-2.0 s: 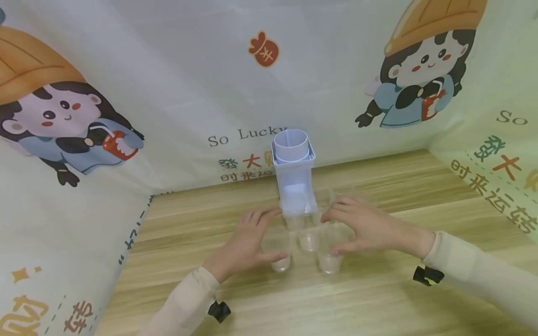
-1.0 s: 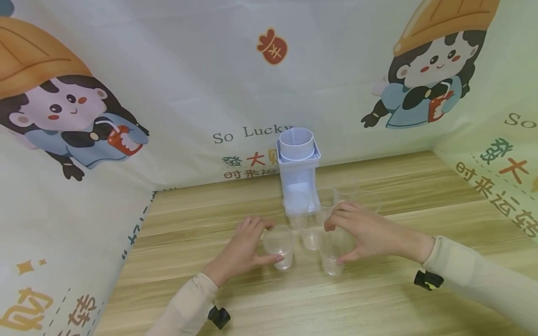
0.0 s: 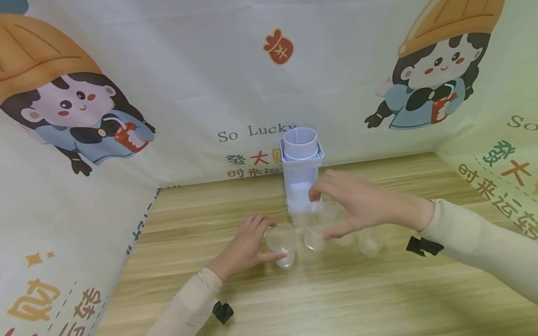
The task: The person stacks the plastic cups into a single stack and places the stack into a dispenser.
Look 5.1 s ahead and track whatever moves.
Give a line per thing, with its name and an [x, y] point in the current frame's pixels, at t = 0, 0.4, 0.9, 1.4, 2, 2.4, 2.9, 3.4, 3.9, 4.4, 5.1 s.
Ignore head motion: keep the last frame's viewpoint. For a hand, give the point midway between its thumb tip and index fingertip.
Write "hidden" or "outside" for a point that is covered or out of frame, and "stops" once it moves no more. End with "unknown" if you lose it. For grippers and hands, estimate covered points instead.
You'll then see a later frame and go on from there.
clear plastic cup: [323, 223] [296, 215] [283, 225] [283, 238] stops
clear plastic cup: [316, 232] [316, 232] [316, 232] [316, 232] [316, 232] [316, 232] [316, 228] [317, 228] [318, 228] [320, 222] [318, 205]
right hand: [308, 216] [288, 210] [274, 216] [271, 227] [273, 225] [297, 206] [303, 215] [304, 217] [305, 216] [306, 209] [305, 196]

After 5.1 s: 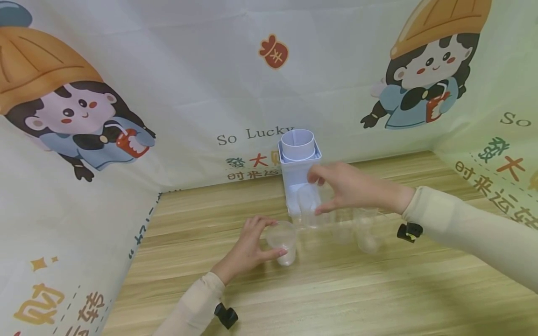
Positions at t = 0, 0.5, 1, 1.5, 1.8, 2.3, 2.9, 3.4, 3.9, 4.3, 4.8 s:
clear plastic cup: [316, 204] [302, 201] [285, 215] [280, 217] [280, 225] [283, 237] stops
right hand: [303, 196] [293, 192] [279, 200] [275, 205] [275, 213] [274, 224] [275, 229] [284, 201] [288, 198] [289, 201] [287, 196]

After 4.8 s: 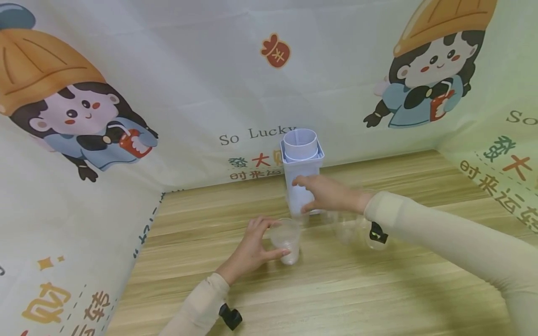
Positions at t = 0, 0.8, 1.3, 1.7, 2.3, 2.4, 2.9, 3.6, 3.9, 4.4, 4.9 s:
clear plastic cup: [301, 203] [309, 200] [312, 205] [310, 205] [307, 201] [304, 200] [293, 203] [282, 215] [281, 219] [283, 232] [286, 237]
right hand: [289, 196] [298, 191] [302, 196] [301, 195] [298, 191] [297, 191] [286, 194] [274, 204] [273, 208] [275, 219] [275, 225]

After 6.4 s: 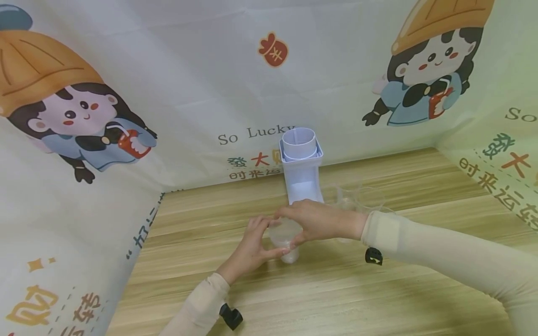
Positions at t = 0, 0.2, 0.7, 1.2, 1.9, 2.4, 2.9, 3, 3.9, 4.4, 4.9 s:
clear plastic cup: [346, 227] [346, 227] [346, 227] [346, 227] [346, 227] [351, 221] [352, 221] [353, 221] [352, 215] [346, 212] [334, 218]
right hand: [275, 228] [276, 227] [289, 210] [313, 191] [330, 205] [331, 208] [330, 208] [330, 208] [329, 201] [326, 200] [315, 205]

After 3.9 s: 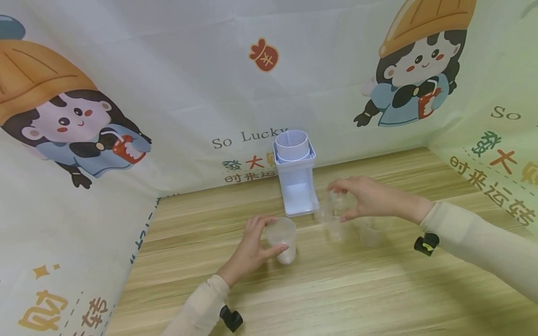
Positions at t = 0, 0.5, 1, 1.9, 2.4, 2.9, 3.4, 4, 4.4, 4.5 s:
clear plastic cup: [339, 215] [335, 212] [324, 217] [313, 218] [312, 210] [308, 202] [290, 206] [278, 214] [278, 220] [278, 222]
right hand: [323, 202] [320, 201] [309, 206] [299, 207] [296, 199] [294, 191] [279, 198] [268, 205] [267, 211] [268, 212]

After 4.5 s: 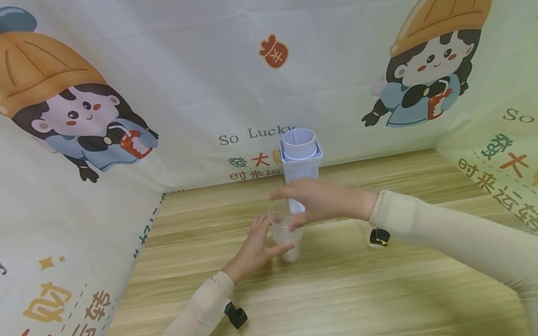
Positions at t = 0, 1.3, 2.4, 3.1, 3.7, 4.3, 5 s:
clear plastic cup: [284, 220] [287, 235] stops
right hand: [274, 210] [275, 223] [289, 209] [310, 187] [313, 193] stops

